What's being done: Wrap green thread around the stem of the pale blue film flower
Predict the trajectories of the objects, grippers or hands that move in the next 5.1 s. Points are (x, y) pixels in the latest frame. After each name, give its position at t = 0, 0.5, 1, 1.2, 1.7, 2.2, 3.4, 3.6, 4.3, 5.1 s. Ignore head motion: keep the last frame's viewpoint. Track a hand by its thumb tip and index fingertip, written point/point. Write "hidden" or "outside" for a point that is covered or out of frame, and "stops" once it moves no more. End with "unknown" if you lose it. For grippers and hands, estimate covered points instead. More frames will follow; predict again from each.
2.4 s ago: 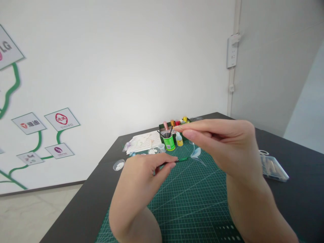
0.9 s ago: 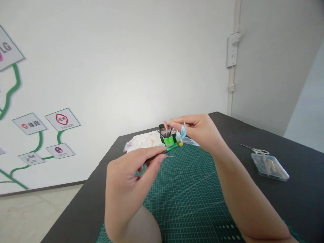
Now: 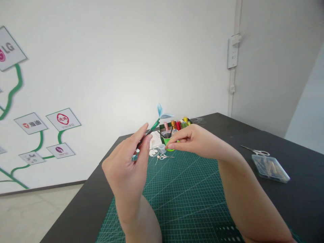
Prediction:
pale blue film flower on a green-wrapped dark stem: (155, 125) (163, 124) (167, 124) (169, 123) (171, 123) (173, 125) (178, 124) (183, 124) (183, 129) (165, 138)
left hand: (148, 139)/(149, 127) (153, 137)/(158, 127) (158, 135)/(164, 126) (159, 136)/(166, 126) (162, 134)/(163, 124) (161, 135)/(165, 162) (170, 142)/(175, 117) (169, 148)/(183, 123) (156, 138)/(170, 121) (145, 132)/(154, 138)
right hand: (166, 146)/(171, 155) (175, 118)/(180, 121) (166, 129)/(158, 125) (159, 131)/(157, 127) (163, 126)/(167, 128) (164, 133)/(167, 135) (169, 133)/(172, 136) (168, 137)/(174, 139) (168, 143)/(177, 142) (156, 150)/(165, 148)

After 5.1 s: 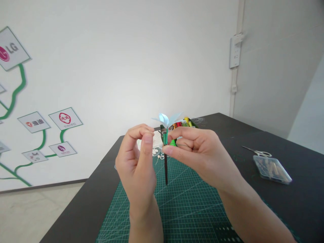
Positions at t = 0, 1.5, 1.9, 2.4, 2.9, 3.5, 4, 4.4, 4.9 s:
pale blue film flower on a green-wrapped dark stem: (166, 138) (163, 149) (168, 142) (174, 130) (177, 136) (176, 133) (176, 126) (177, 125) (173, 121)
left hand: (146, 132)/(154, 138) (147, 133)/(153, 132) (143, 129)/(146, 120) (169, 142)/(184, 162) (165, 147)/(178, 164) (167, 143)/(171, 164) (169, 136)/(177, 154) (171, 137)/(179, 148) (166, 135)/(167, 130)
right hand: (156, 150)/(165, 148) (159, 162)/(167, 162) (161, 157)/(166, 154) (165, 139)/(169, 141) (171, 142)/(168, 144) (169, 137)/(169, 137) (173, 130)/(173, 135) (178, 130)/(171, 136) (175, 129)/(168, 132)

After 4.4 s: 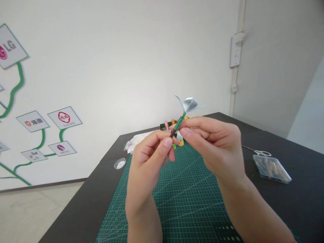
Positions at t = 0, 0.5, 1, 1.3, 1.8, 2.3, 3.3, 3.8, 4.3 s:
pale blue film flower on a green-wrapped dark stem: (179, 124) (174, 119) (169, 121) (177, 133) (190, 165) (190, 172) (152, 122) (154, 121) (160, 121)
left hand: (172, 136)/(180, 148) (167, 134)/(168, 129) (161, 134)/(164, 125) (166, 143)/(173, 136) (174, 167)/(184, 167) (172, 173)/(183, 174) (145, 135)/(148, 123) (147, 134)/(152, 119) (154, 134)/(159, 118)
right hand: (179, 129)/(173, 135) (176, 128)/(169, 131) (177, 133)/(171, 141) (187, 144)/(183, 149) (192, 122)/(189, 125) (173, 126)/(172, 131) (168, 149)/(173, 158) (184, 110)/(186, 107) (161, 132)/(156, 123)

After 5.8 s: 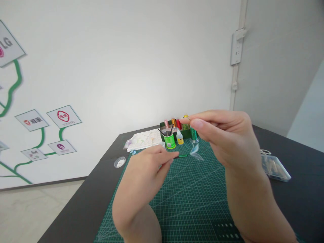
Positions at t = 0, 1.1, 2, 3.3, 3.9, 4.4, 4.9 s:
pale blue film flower on a green-wrapped dark stem: (184, 156) (157, 144) (167, 124) (169, 116) (164, 126) (181, 146) (197, 171)
left hand: (171, 158)/(182, 155) (144, 158)/(145, 147) (161, 133)/(167, 124) (162, 127)/(162, 122) (157, 134)/(162, 134) (170, 150)/(176, 154) (181, 168)/(189, 174)
right hand: (186, 121)/(182, 121) (159, 142)/(164, 149) (165, 137)/(155, 125) (165, 123)/(168, 128) (167, 131)/(165, 138) (185, 124)/(183, 127) (188, 116)/(185, 117)

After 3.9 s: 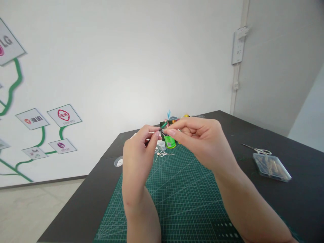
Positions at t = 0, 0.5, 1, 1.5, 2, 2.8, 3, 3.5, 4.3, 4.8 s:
pale blue film flower on a green-wrapped dark stem: (164, 126) (181, 146) (197, 170) (206, 178) (203, 177) (200, 174) (197, 171) (147, 119) (144, 117) (149, 118)
left hand: (157, 133)/(162, 133) (170, 149)/(176, 153) (181, 168)/(189, 174) (188, 175)/(197, 183) (184, 174)/(193, 180) (179, 173)/(188, 178) (173, 170)/(184, 173) (139, 132)/(141, 126) (139, 127)/(140, 122) (143, 127)/(144, 119)
right hand: (167, 131)/(166, 138) (186, 124)/(184, 127) (189, 116)/(185, 117) (192, 112)/(187, 111) (188, 111)/(184, 109) (183, 113)/(179, 112) (181, 114)/(176, 114) (171, 130)/(169, 136) (171, 141)/(170, 146) (177, 113)/(179, 124)

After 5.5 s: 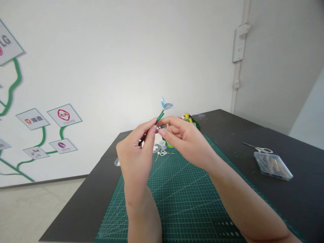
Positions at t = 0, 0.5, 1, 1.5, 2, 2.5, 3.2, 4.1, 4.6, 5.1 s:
pale blue film flower on a green-wrapped dark stem: (160, 117) (172, 135) (182, 151) (178, 143) (198, 161) (194, 153) (163, 120) (170, 123) (166, 122) (162, 122)
left hand: (154, 128)/(156, 120) (163, 138)/(171, 136) (170, 155)/(179, 155) (170, 147)/(177, 143) (182, 163)/(192, 161) (173, 159)/(189, 157) (152, 133)/(157, 123) (154, 137)/(162, 125) (155, 134)/(161, 124) (153, 133)/(158, 123)
right hand: (156, 131)/(154, 131) (168, 133)/(166, 142) (182, 125)/(178, 134) (187, 117)/(181, 118) (179, 117)/(174, 120) (173, 128)/(169, 131) (171, 139)/(179, 150) (175, 124)/(170, 111) (159, 148)/(152, 142) (173, 138)/(159, 136)

